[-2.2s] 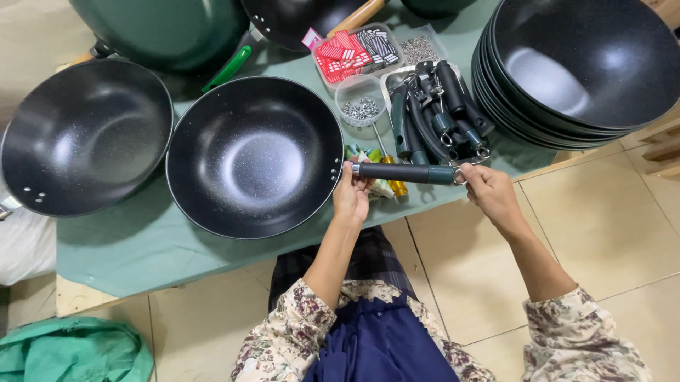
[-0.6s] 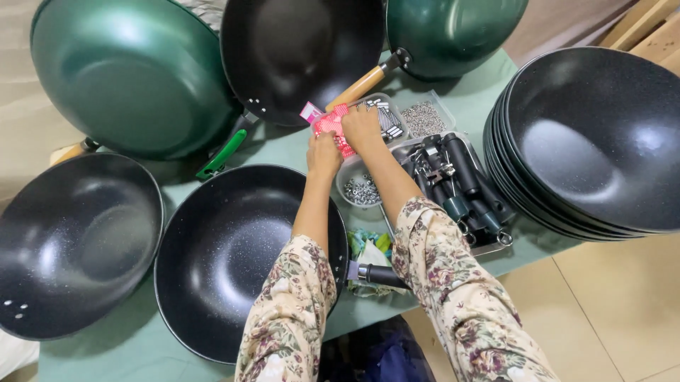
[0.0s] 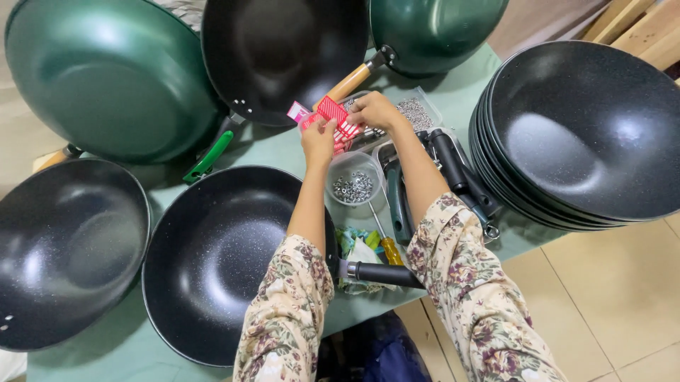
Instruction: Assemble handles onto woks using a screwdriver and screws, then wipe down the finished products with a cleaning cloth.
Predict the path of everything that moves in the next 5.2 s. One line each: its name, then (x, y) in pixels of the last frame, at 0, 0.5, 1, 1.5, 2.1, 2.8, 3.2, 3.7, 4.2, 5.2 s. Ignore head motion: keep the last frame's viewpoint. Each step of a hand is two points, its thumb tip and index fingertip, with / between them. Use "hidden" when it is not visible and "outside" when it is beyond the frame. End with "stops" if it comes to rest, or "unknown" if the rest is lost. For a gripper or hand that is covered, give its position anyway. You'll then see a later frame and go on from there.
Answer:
red paper hang tag: (342, 133) (349, 135) (346, 135) (355, 141) (392, 238) (426, 350) (407, 375) outside (396, 381) outside
small metal ball chain: hidden hidden hidden (418, 100) (440, 214) (430, 332) (423, 341) (402, 345) (408, 367) outside
left hand: (333, 120)/(325, 120) (344, 120)/(339, 119) (338, 120)/(330, 115) (344, 124)/(343, 124) (385, 227)/(390, 223) (421, 331)/(424, 328) (403, 357)/(404, 357) (403, 366)/(403, 366) (375, 351)/(396, 349) (387, 360)/(398, 356)
right hand: (350, 118)/(348, 115) (394, 108)/(394, 109) (417, 119)/(415, 120) (420, 88)/(427, 88) (449, 209)/(447, 203) (447, 318)/(444, 311) (441, 339)/(441, 333) (406, 351)/(405, 338) (419, 365)/(419, 359) outside

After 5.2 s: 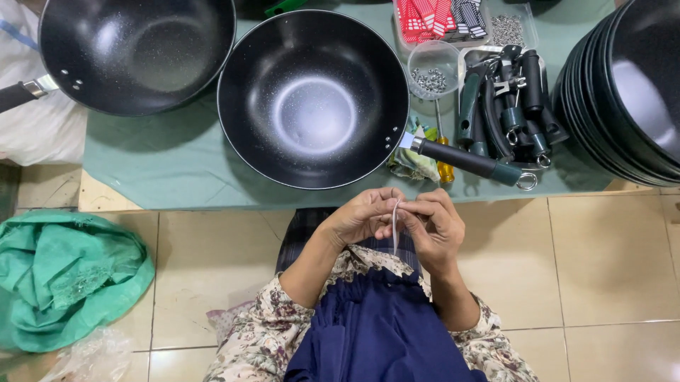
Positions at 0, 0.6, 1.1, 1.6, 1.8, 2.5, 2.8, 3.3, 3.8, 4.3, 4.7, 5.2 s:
red paper hang tag: (395, 226) (391, 212) (387, 223) (379, 222) (386, 206) (470, 189) (494, 193) (499, 194) (511, 196) (509, 195) (501, 192) (501, 195)
small metal ball chain: (397, 207) (394, 201) (390, 217) (385, 211) (397, 202) (484, 191) (510, 189) (512, 189) (518, 191) stops
left hand: (395, 199)/(403, 203) (390, 200)/(393, 193) (385, 223)/(389, 216) (380, 211)/(381, 209) (384, 198)/(383, 195) (467, 182)/(464, 182) (498, 184)/(492, 180) (502, 186)/(497, 183) (513, 188)/(509, 185) (515, 188)/(509, 183) (503, 184)/(500, 180) (508, 187)/(507, 181)
right hand: (399, 207)/(403, 202) (393, 202)/(398, 199) (389, 221)/(394, 220) (387, 214)/(388, 207) (406, 205)/(403, 200) (495, 195)/(494, 190) (532, 185)/(538, 173) (531, 200)/(550, 165) (523, 189)/(553, 167) (522, 193)/(530, 188) (515, 194)/(520, 193) (526, 197)/(531, 194)

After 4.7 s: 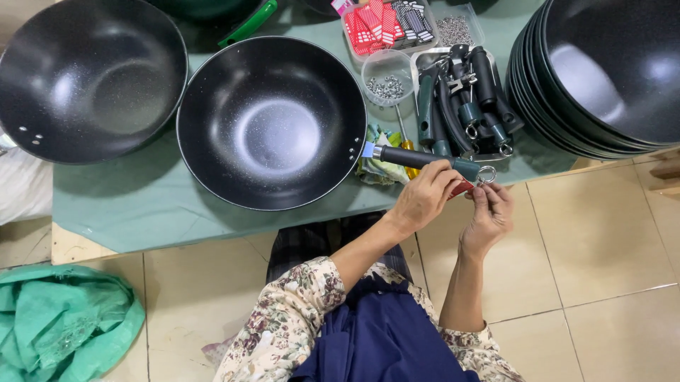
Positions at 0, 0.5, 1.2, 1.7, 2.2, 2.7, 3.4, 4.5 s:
red paper hang tag: (460, 188) (460, 191) (468, 191) (467, 197) (465, 202) hidden hidden hidden
left hand: (461, 180)/(458, 177) (465, 182)/(463, 177) (479, 180)/(479, 176) (476, 189)/(478, 182) (470, 189)/(463, 190) (478, 189)/(484, 183) (474, 186)/(478, 183) (473, 184)/(473, 180)

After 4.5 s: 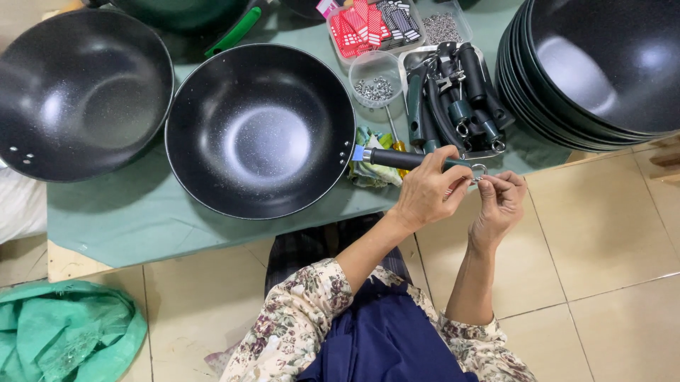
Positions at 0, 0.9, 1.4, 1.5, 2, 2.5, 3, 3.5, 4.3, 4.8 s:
green patterned cleaning cloth: (373, 167) (373, 167) (373, 167) (373, 167) (373, 167) (373, 167) (373, 167) (373, 154) (372, 140) (391, 203)
left hand: (469, 181)/(468, 177) (468, 181)/(466, 177) (469, 182)/(465, 180) (470, 183)/(465, 180) (468, 182)/(465, 181) (468, 182)/(465, 182) (469, 181)/(467, 177) (461, 178)/(460, 178) (347, 184)/(348, 187) (354, 169)/(365, 170)
right hand: (482, 177)/(486, 175) (473, 179)/(479, 176) (476, 180)/(485, 178) (475, 181)/(484, 178) (473, 180)/(480, 179) (474, 180)/(480, 178) (472, 180)/(476, 178) (477, 182)/(475, 179) (360, 163)/(365, 148) (400, 214)/(397, 190)

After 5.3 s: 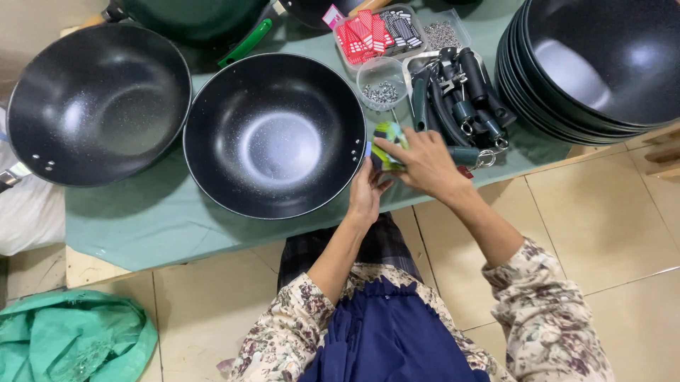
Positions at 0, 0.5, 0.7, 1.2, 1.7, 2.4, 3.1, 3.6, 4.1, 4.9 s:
green patterned cleaning cloth: (389, 146) (462, 152) (426, 156) (442, 152) (378, 150) (406, 161) (411, 157) (437, 156) (376, 151) (407, 204)
left hand: (370, 156)/(380, 154) (358, 158)/(376, 157) (358, 157)/(376, 156) (354, 155)/(376, 156) (353, 153)/(375, 155) (351, 156)/(376, 159) (348, 159)/(372, 161) (347, 158)/(369, 160) (345, 157)/(368, 160) (348, 169)/(359, 169)
right hand: (390, 170)/(375, 138) (436, 164)/(471, 157) (394, 164)/(413, 151) (442, 174)/(428, 150) (381, 168)/(367, 145) (386, 165)/(390, 149) (405, 173)/(397, 149) (436, 175)/(423, 163) (378, 166)/(363, 149) (389, 209)/(379, 174)

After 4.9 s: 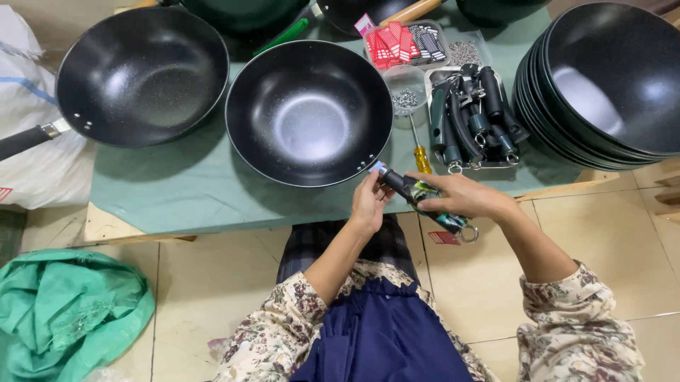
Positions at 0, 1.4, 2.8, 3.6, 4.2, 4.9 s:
black wok with black and green handle: (312, 117) (328, 142) (327, 128) (322, 132) stops
green patterned cleaning cloth: (433, 204) (332, 104) (273, 93) (313, 182) (285, 157) (279, 185)
left hand: (376, 168)/(385, 170) (208, 166)/(225, 168) (209, 157)/(225, 165) (209, 164)/(221, 170) (214, 165)/(220, 171) (214, 166)/(219, 172)
right hand: (416, 206)/(408, 173) (342, 130)/(330, 102) (278, 127)/(260, 97) (303, 210)/(309, 197) (272, 187)/(281, 173) (271, 206)/(271, 191)

